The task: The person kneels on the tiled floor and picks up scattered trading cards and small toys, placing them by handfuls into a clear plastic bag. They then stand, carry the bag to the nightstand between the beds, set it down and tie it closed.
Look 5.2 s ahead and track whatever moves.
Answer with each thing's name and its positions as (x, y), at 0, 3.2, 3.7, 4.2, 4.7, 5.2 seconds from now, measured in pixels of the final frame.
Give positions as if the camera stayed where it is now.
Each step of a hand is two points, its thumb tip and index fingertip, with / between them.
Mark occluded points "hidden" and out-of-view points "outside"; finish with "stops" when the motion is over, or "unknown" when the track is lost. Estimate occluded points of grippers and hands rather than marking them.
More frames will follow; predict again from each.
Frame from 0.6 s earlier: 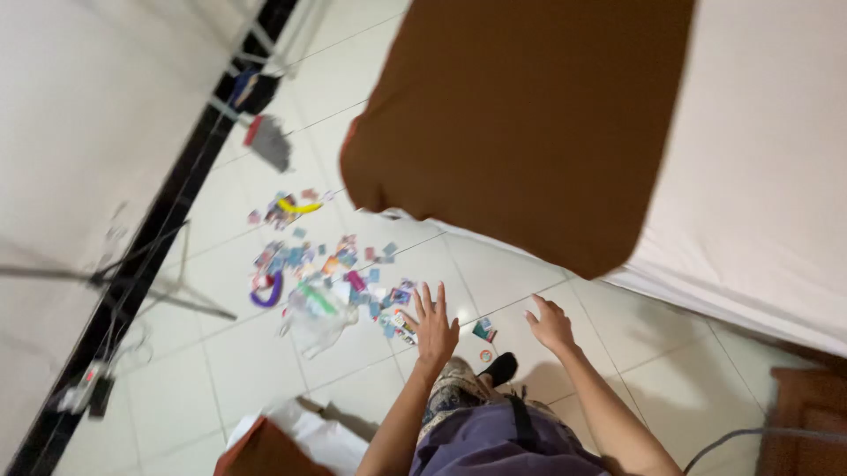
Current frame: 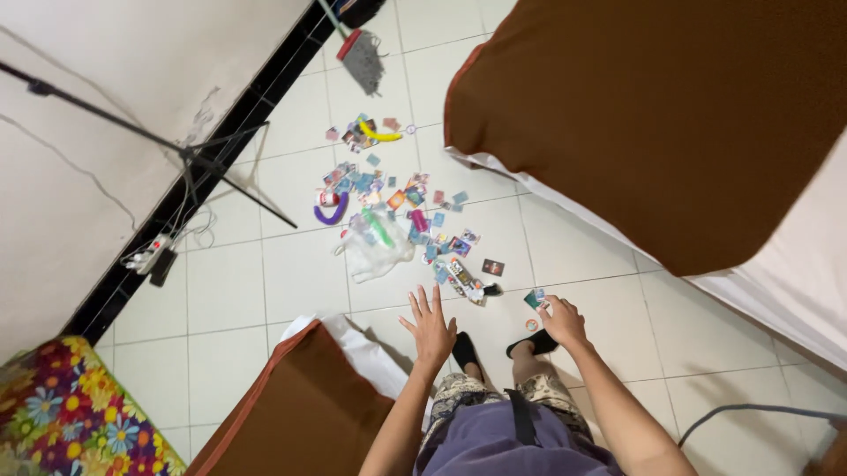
clear plastic bag: (375, 245) (375, 245) (375, 245) (375, 245) (375, 245) (350, 223)
silver toy gun: (466, 280) (466, 280) (466, 280) (397, 209) (397, 166) (397, 166)
left hand: (454, 321)/(434, 284) (404, 251)/(387, 230) (406, 247)/(389, 230) (408, 248)/(391, 230) (405, 245)/(387, 228) (369, 248)/(352, 235)
right hand: (538, 310)/(546, 297) (490, 265)/(516, 260) (431, 254)/(428, 234) (436, 262)/(425, 246) (433, 280)/(423, 267) (379, 251)/(379, 220)

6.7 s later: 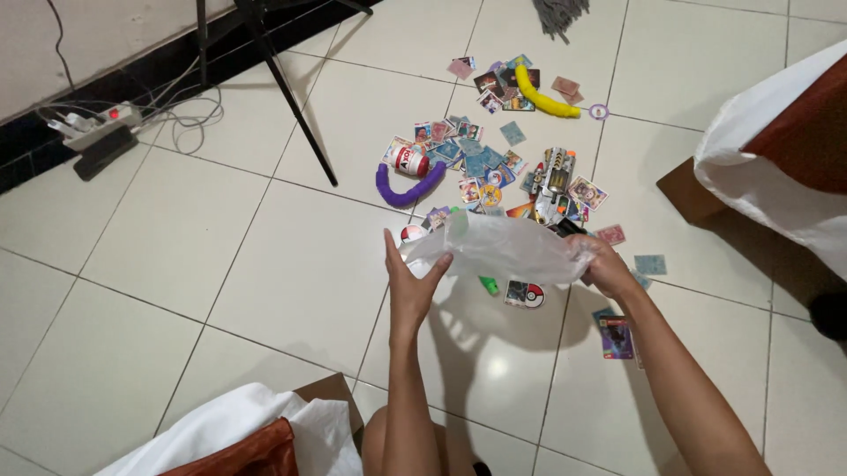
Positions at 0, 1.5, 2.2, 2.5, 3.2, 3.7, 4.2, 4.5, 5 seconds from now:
clear plastic bag: (503, 250) (437, 300) (423, 278) (409, 271) (421, 259) (457, 244) (467, 226) (472, 218) (466, 214)
green pop tube: (487, 282) (497, 233) (444, 287) (435, 280) (377, 265) (463, 253) (415, 244) (471, 246) (470, 251)
silver toy gun: (555, 189) (555, 189) (555, 189) (555, 189) (555, 189) (555, 189) (555, 189) (546, 173) (555, 181)
pile of trading cards: (503, 192) (503, 192) (503, 192) (503, 192) (503, 192) (508, 201) (513, 189) (511, 176) (511, 176)
purple trading card: (615, 337) (615, 337) (615, 337) (615, 337) (604, 330) (582, 310) (547, 279) stops
white-bordered trading card: (635, 336) (635, 336) (635, 336) (635, 336) (588, 295) (557, 268) (550, 252) stops
left hand: (447, 257)/(384, 232) (407, 243)/(399, 244) (419, 240)/(417, 249) (419, 234)/(426, 222) (426, 232)/(420, 218) (463, 233)/(448, 209) (476, 227)/(463, 200) (466, 223)/(457, 202) (451, 215)/(461, 216)
right hand: (573, 252)/(562, 249) (530, 278)/(521, 271) (470, 302)/(459, 301) (453, 289)/(443, 285) (590, 324)/(639, 302) (528, 285)/(545, 252) (558, 270)/(588, 250) (548, 232)/(569, 205) (543, 235)/(559, 226)

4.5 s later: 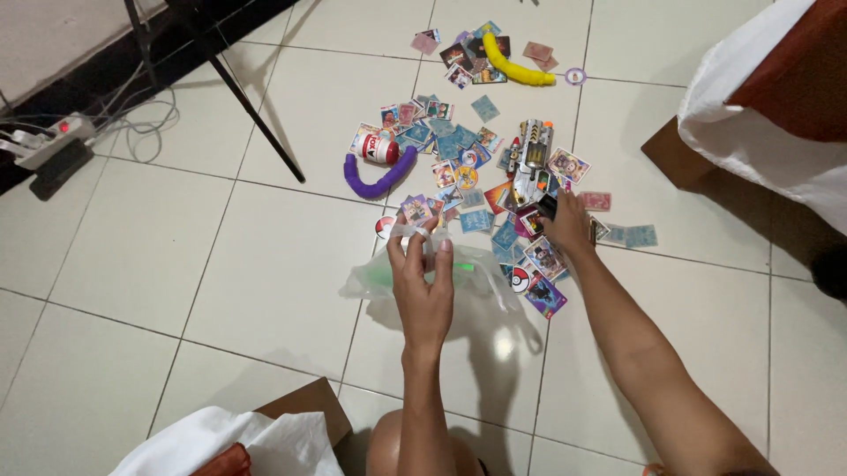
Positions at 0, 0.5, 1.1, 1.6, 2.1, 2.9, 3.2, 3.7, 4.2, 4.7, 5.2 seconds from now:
clear plastic bag: (434, 280) (434, 277) (430, 279) (423, 285) (416, 278) (429, 274) (432, 273) (419, 274) (406, 288) (414, 289) (441, 276)
green pop tube: (453, 268) (453, 272) (446, 276) (450, 288) (451, 279) (454, 264) (451, 263) hidden hidden hidden (461, 267)
silver toy gun: (533, 165) (544, 176) (528, 235) (463, 270) hidden hidden hidden hidden hidden hidden hidden
pile of trading cards: (492, 192) (492, 192) (492, 192) (492, 192) (492, 192) (502, 195) (505, 187) (486, 183) (486, 183) (484, 174) (503, 167)
purple trading card: (544, 296) (544, 296) (544, 296) (544, 296) (544, 296) (546, 276) (542, 212) (511, 196) stops
red and white Pokeball disc: (517, 279) (517, 279) (517, 279) (517, 279) (517, 279) (519, 268) (511, 231) (496, 219) stops
left hand: (445, 242)/(434, 218) (427, 236)/(440, 230) (397, 230)/(419, 221) (411, 232)/(435, 229) (413, 234)/(433, 220) (386, 228)/(390, 209) (391, 227)/(394, 208) (390, 228)/(389, 207) (386, 223)/(385, 202) (374, 231)/(372, 210) (358, 240)/(361, 218)
right hand: (543, 220)/(563, 190) (537, 225)/(554, 214) (633, 285)/(580, 267) (505, 287)/(493, 292) (413, 272)/(410, 263) (495, 303)/(505, 276) (507, 244)/(511, 219) (506, 254)/(513, 233) (568, 270)/(602, 251) (531, 239)/(562, 213) (528, 241)/(542, 199)

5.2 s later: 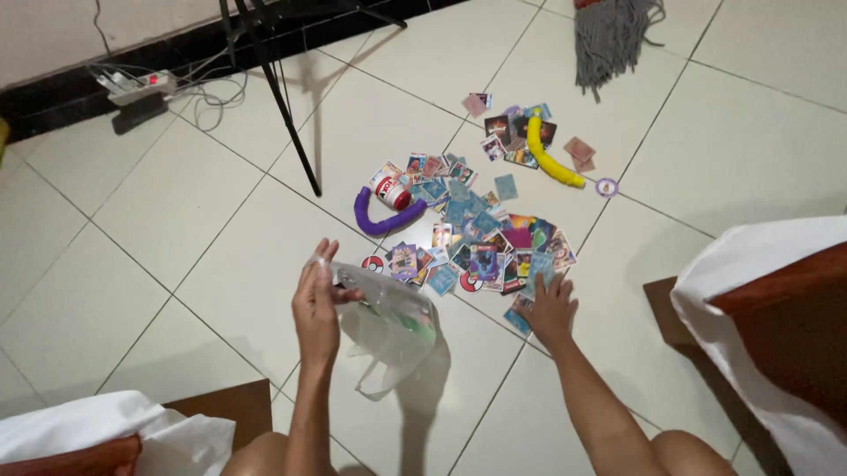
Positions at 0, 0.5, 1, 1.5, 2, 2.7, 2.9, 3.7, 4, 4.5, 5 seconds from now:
clear plastic bag: (386, 324) (403, 307) (379, 265) (375, 246) (359, 239) (362, 256) (362, 257) (333, 243) (355, 244) (351, 240) (345, 240)
green pop tube: (408, 321) hidden hidden hidden (375, 233) (352, 245) (356, 243) hidden hidden hidden hidden
purple pop tube: (380, 227) (380, 227) (380, 227) (380, 227) (380, 227) (380, 227) (380, 227) (380, 227) (400, 223) (441, 188) (406, 233)
pile of trading cards: (483, 241) (521, 233) (514, 222) (490, 229) (490, 234) (448, 200) stops
left hand: (319, 269)/(335, 247) (303, 254)/(309, 236) (295, 211)/(295, 204) (313, 190)/(315, 177) (339, 194)/(352, 183) (322, 206)/(332, 222) (325, 203)/(327, 217) (339, 196)/(349, 193) (332, 194)/(342, 193) (330, 182)/(343, 180) (320, 178)/(336, 172)
right hand: (513, 308)/(541, 272) (519, 316)/(539, 271) (526, 321)/(545, 272) (550, 328)/(567, 272) (558, 326)/(573, 272) (416, 206)/(411, 175) (414, 214)/(404, 183) (371, 247)/(371, 243) (426, 206)/(427, 202) (447, 216)/(452, 200) (424, 267)/(417, 251)

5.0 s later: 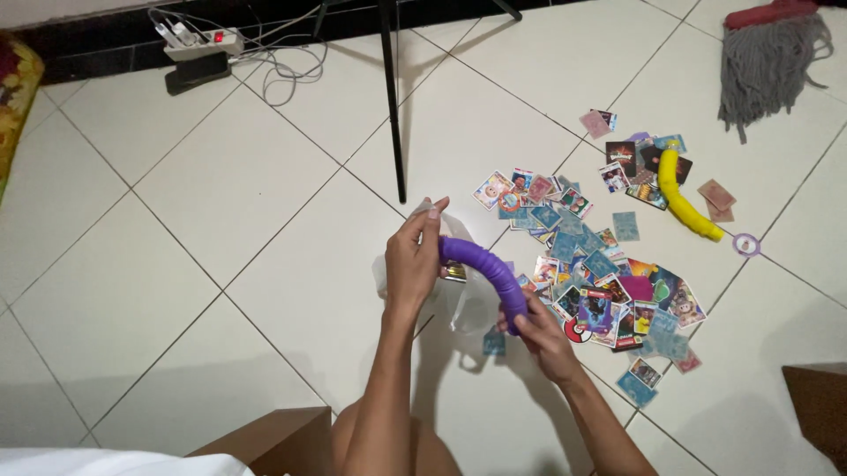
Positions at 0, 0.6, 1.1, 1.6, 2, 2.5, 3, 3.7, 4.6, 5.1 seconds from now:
clear plastic bag: (447, 284) (455, 271) (452, 265) (456, 259) (445, 263) (438, 264) (453, 256) (398, 246) (420, 235) (416, 242)
silver toy gun: (454, 272) (461, 268) (464, 245) (462, 257) (451, 265) (455, 259) (458, 254) hidden (435, 230) (440, 229)
small red and white can: hidden (465, 246) (468, 241) (470, 235) (467, 237) (463, 239) (459, 241) (404, 220) (427, 217) (429, 225)
purple pop tube: (495, 268) (481, 245) (475, 234) (473, 230) (464, 232) (474, 251) (459, 234) (402, 216) (429, 214) (426, 221)
yellow pop tube: (679, 202) (679, 202) (669, 198) (543, 227) (502, 268) (456, 229) (470, 274) (422, 251) (444, 247) (444, 252)
pile of trading cards: (593, 271) (593, 271) (593, 271) (593, 271) (593, 271) (593, 271) (583, 263) (571, 248) (564, 247) (579, 230)
red and white Pokeball disc: (577, 331) (577, 331) (577, 331) (577, 331) (577, 331) (577, 331) (577, 331) (577, 331) (567, 304) (578, 280)
left hand: (432, 211)/(445, 201) (453, 208)/(464, 200) (457, 215)/(468, 205) (444, 205)/(457, 192) (435, 205)/(450, 197) (451, 209)/(464, 201) (414, 201)/(424, 184) (344, 196)/(345, 165) (366, 192)/(373, 166) (371, 189)/(375, 164)
right hand: (518, 315)/(506, 292) (545, 236)/(545, 226) (653, 230)/(682, 200) (556, 281)/(551, 257) (520, 294)/(506, 285) (452, 260)/(448, 232) (642, 309)/(674, 299) (482, 313)/(478, 282) (507, 334)/(499, 307) (609, 352)/(623, 341)

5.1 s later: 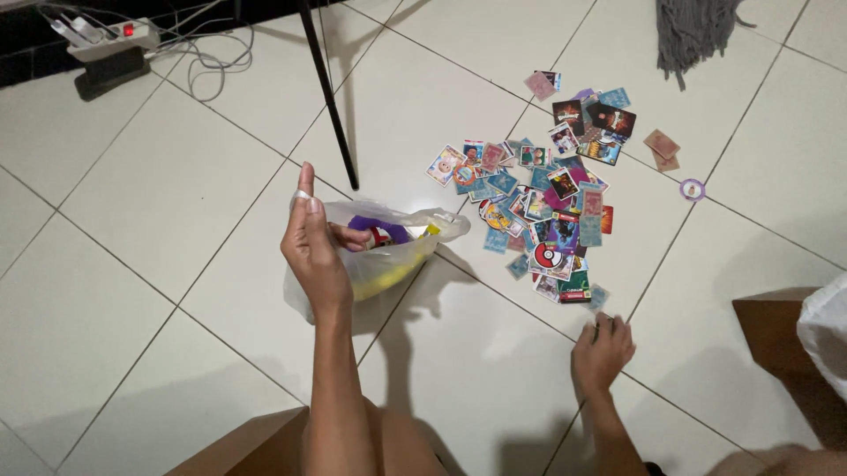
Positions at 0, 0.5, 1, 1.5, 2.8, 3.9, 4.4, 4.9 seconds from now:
clear plastic bag: (371, 251) (394, 238) (394, 243) (397, 240) (420, 229) (410, 244) (410, 242) (406, 234)
green pop tube: hidden hidden hidden hidden (433, 240) (425, 245) (425, 242) (417, 234)
silver toy gun: (394, 234) (399, 233) (398, 232) (396, 231) (422, 225) (411, 235) (413, 232) (406, 225)
purple pop tube: (379, 226) (392, 216) (394, 221) (394, 219) (406, 204) (395, 214) (395, 210) (389, 202)
yellow pop tube: (394, 271) (409, 258) (410, 263) (413, 258) (438, 244) (420, 257) (422, 254) (415, 249)
pile of trading cards: (543, 205) (539, 197) (538, 196) (532, 191) (524, 187) (513, 204) (502, 209) (496, 202)
purple trading card: (562, 234) (552, 216) (531, 195) stops
red and white Pokeball disc: (547, 255) (539, 235) (521, 222) stops
left hand: (311, 202)/(314, 171) (324, 204)/(326, 173) (333, 201)/(333, 169) (336, 203)/(334, 171) (350, 228)/(333, 192) (347, 272)/(318, 231) (350, 277)/(322, 235) (363, 273)/(336, 230)
right hand: (582, 322)/(595, 309) (544, 255)/(564, 238) (536, 282)/(560, 260) (557, 215)/(576, 198) (563, 135)/(580, 114) (546, 132)/(561, 100) (513, 92)/(527, 70) (495, 106)/(507, 84)

